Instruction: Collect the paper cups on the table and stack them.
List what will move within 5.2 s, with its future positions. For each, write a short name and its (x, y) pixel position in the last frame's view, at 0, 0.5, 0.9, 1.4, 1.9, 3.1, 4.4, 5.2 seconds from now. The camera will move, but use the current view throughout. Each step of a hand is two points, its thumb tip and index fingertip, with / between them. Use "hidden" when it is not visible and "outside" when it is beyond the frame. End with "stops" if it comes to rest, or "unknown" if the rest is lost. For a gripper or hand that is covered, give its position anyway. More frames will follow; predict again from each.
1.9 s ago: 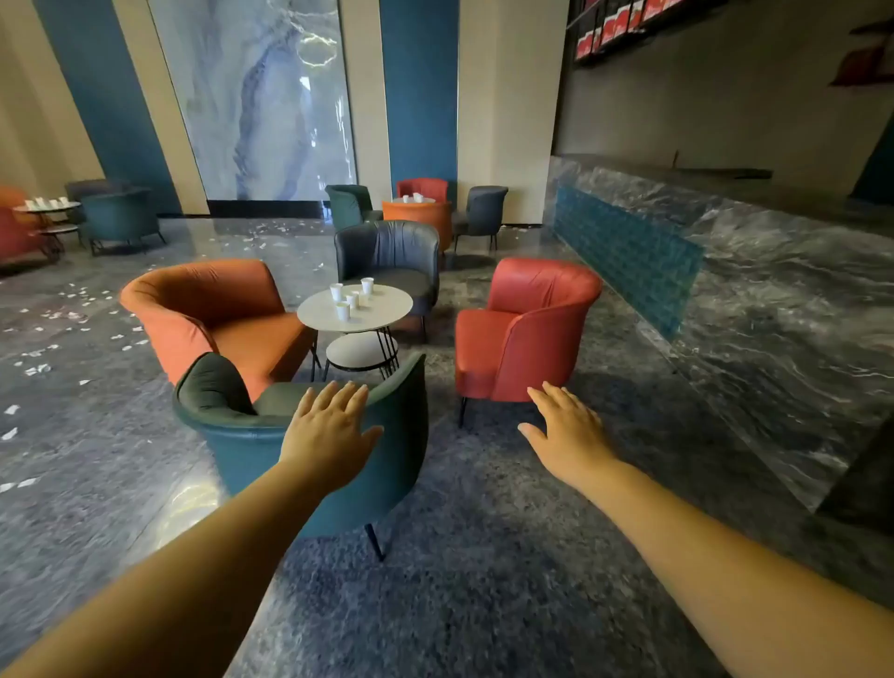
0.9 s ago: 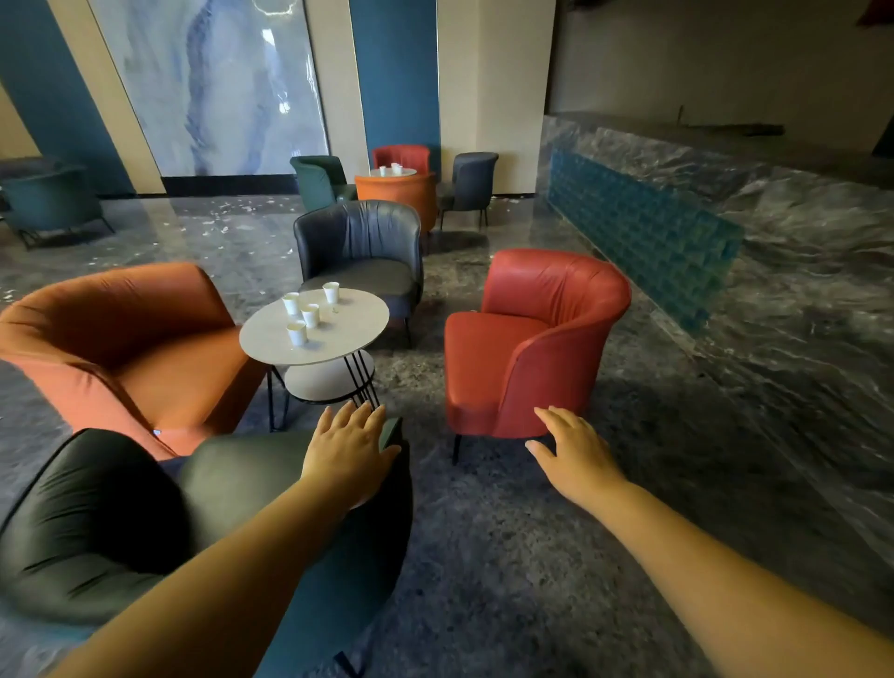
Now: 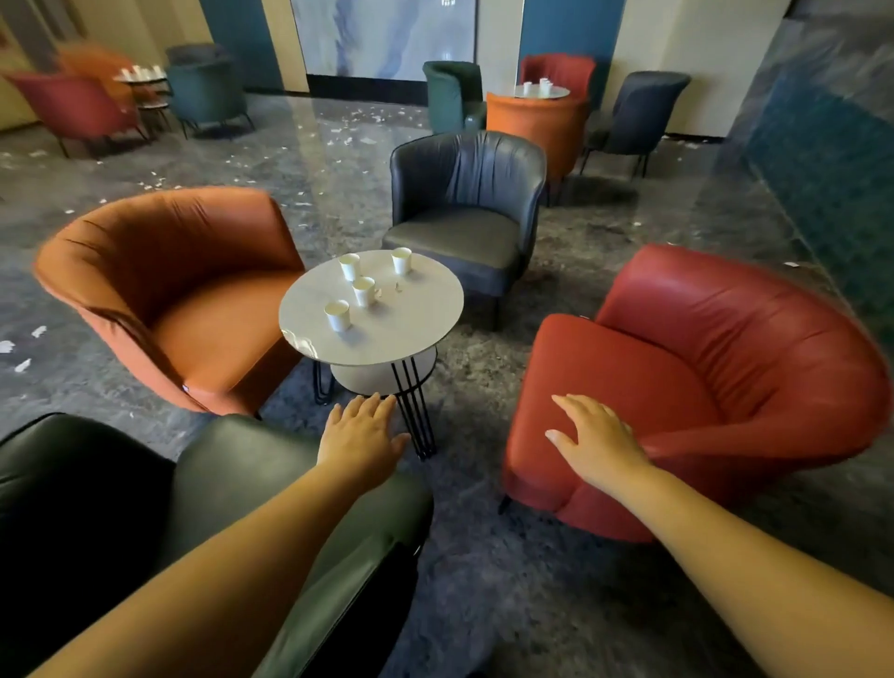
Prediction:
white paper cup: (338, 316) (338, 316) (338, 316) (338, 316) (338, 316) (360, 291) (356, 296) (355, 297)
left hand: (410, 427)/(392, 385) (402, 335)/(382, 312) (384, 298)/(361, 282) (349, 287)/(324, 272) (346, 310)/(324, 292) (372, 289)/(350, 277) (370, 293)/(345, 286) (368, 294)/(343, 286)
right hand: (548, 428)/(555, 393) (489, 319)/(490, 299) (457, 279)/(453, 264) (406, 264)/(404, 251) (373, 282)/(368, 262) (391, 288)/(392, 282) (375, 294)/(373, 292) (380, 295)/(377, 292)

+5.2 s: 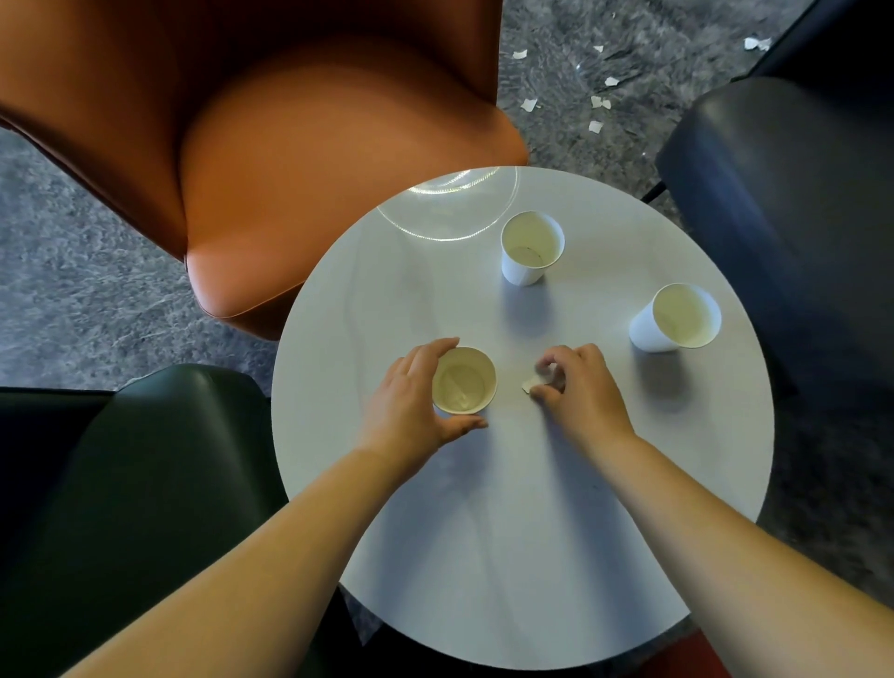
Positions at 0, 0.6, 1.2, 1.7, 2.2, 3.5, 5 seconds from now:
white paper cup: (462, 382) (464, 378) (464, 380) (486, 368) (479, 354) (514, 217) outside
white paper cup: (676, 319) (676, 319) (676, 319) (676, 319) (641, 296) (542, 272) hidden
white paper cup: (531, 247) (531, 247) (531, 247) (531, 247) (531, 247) (538, 283) hidden
white paper scrap: (532, 384) (539, 374) (534, 364) hidden hidden hidden hidden
left hand: (486, 423)/(453, 339) (488, 420)/(455, 337) (487, 419)/(456, 338) (510, 407)/(478, 324) (505, 391)/(468, 313) (542, 244)/(502, 177) outside
right hand: (535, 387)/(537, 371) (548, 390)/(558, 391) (537, 366)/(546, 370) (571, 340)/(580, 320) (638, 328)/(634, 323) (502, 284)/(549, 214) outside

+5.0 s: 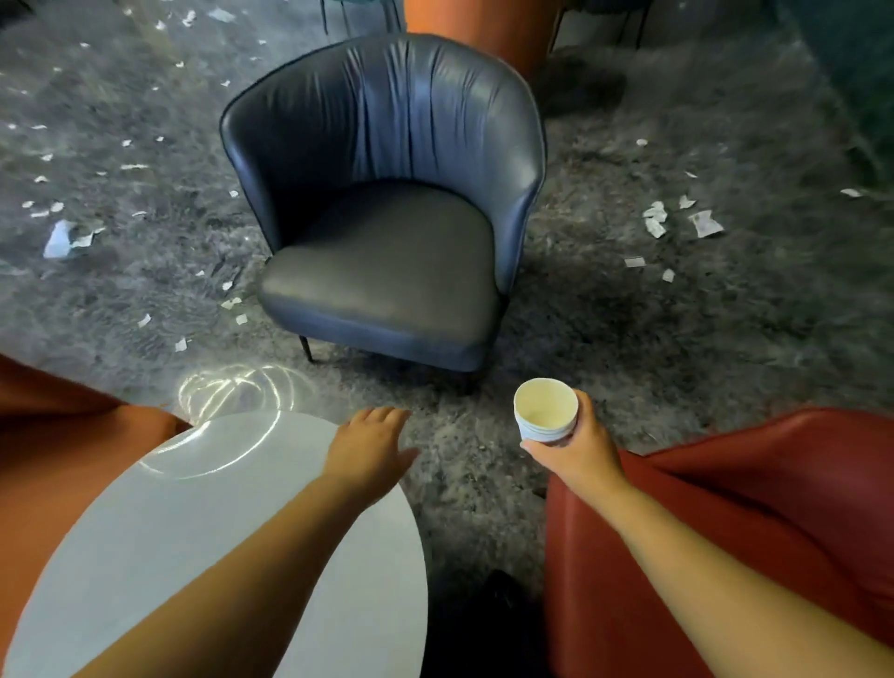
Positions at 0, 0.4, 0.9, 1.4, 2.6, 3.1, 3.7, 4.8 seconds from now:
white paper cup: (546, 408) (617, 351) (647, 246) (678, 144) outside outside outside outside
left hand: (423, 442)/(411, 400) (501, 364)/(491, 328) (542, 244)/(538, 220) (592, 127)/(591, 110) outside outside outside outside
right hand: (521, 448)/(556, 396) (587, 389)/(629, 333) (617, 270)/(662, 235) (649, 165)/(689, 140) outside outside outside outside

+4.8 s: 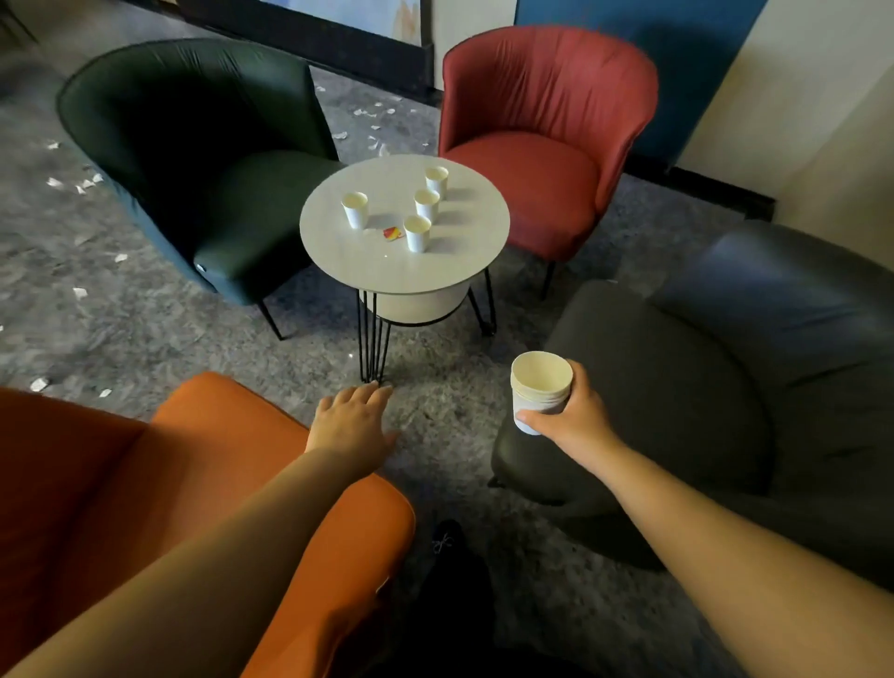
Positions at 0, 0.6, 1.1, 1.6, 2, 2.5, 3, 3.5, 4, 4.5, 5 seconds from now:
white paper cup: (541, 380) (486, 227) (461, 193) (455, 214) (451, 210) (459, 213) (462, 202) (456, 197) (436, 186) hidden hidden
white paper cup: (418, 233) (418, 233) (418, 233) (419, 233) (408, 173) (428, 207) (429, 156) (427, 167) (419, 162) (411, 195) (417, 200)
white paper cup: (356, 211) (356, 211) (356, 211) (356, 211) (356, 211) (356, 211) (356, 211) (356, 211) (356, 211) (356, 211) (358, 187)
left hand: (402, 421)/(390, 377) (387, 261)/(372, 236) (411, 217)/(398, 194) (424, 237)/(418, 212) (422, 175)/(403, 152) (436, 212)/(429, 189) (442, 158)/(425, 138) (439, 168)/(422, 150) (429, 164)/(417, 143) (392, 171)/(371, 159) (371, 185)/(351, 168)
right hand: (518, 416)/(551, 363) (469, 250)/(492, 219) (450, 210)/(465, 188) (442, 228)/(459, 208) (439, 220)/(456, 203) (446, 224)/(464, 207) (449, 213)/(465, 196) (444, 209)/(460, 190) (418, 197)/(427, 180) (402, 202)/(413, 185) (407, 209)/(419, 191)

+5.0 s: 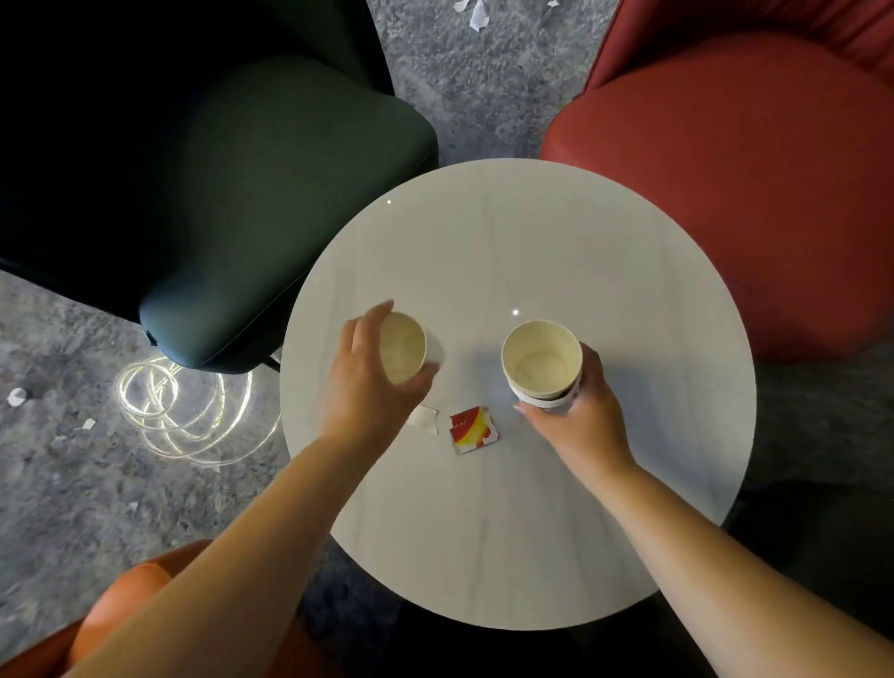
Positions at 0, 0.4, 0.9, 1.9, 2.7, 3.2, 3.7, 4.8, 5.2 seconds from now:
white paper cup: (542, 362) (561, 385) hidden hidden hidden hidden hidden hidden hidden
white paper cup: (401, 348) (525, 349) (541, 371) (576, 397) (576, 397) (572, 397) (557, 397) outside outside
red and yellow wrapper: (474, 429) (474, 429) (474, 429) (474, 429) (493, 364) (577, 399) (542, 384) outside outside
white paper scrap: (423, 418) hidden hidden (459, 441) (472, 386) hidden hidden hidden hidden
left hand: (434, 361)/(388, 298) (561, 380)/(523, 290) (575, 414)/(531, 312) (469, 448)/(455, 427) (489, 376)/(484, 376) (569, 377)/(573, 354) (375, 459)/(370, 444) outside outside
right hand: (516, 406)/(552, 349) (524, 409)/(547, 363) (513, 411)/(548, 359) (552, 444)/(588, 387) (554, 441)/(589, 385) (553, 438)/(585, 382) (535, 456)/(569, 386) outside outside

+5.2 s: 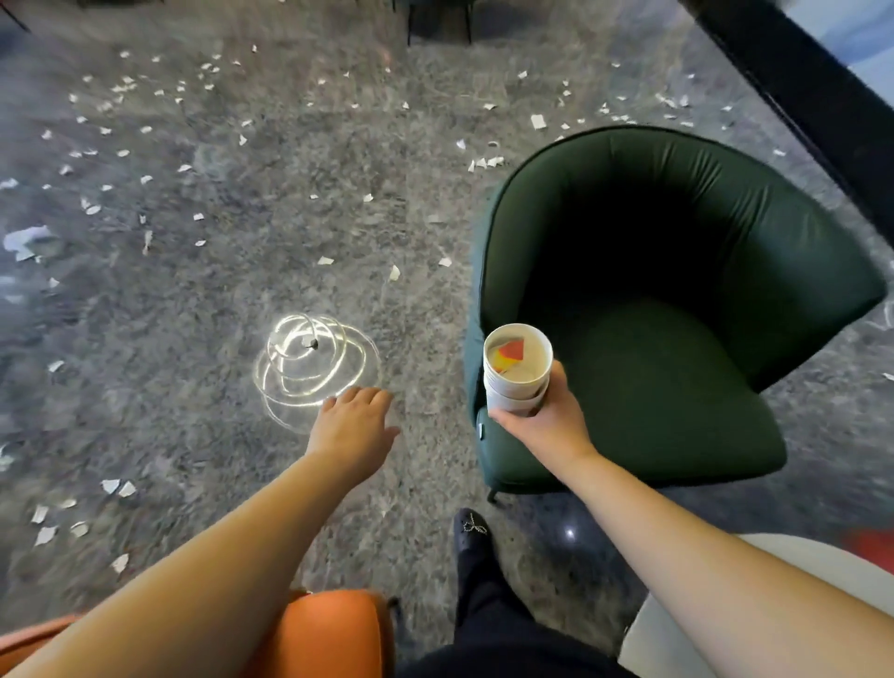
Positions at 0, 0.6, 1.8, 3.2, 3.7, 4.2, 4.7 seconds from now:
white paper cup: (517, 362) (429, 186) outside outside outside outside outside
red and yellow wrapper: (507, 355) (420, 180) outside outside outside outside outside
left hand: (401, 421)/(392, 387) (335, 244)/(328, 224) (347, 13)/(343, 8) outside outside outside outside
right hand: (488, 411)/(522, 364) (406, 223)/(429, 198) (405, 1)/outside outside outside outside outside

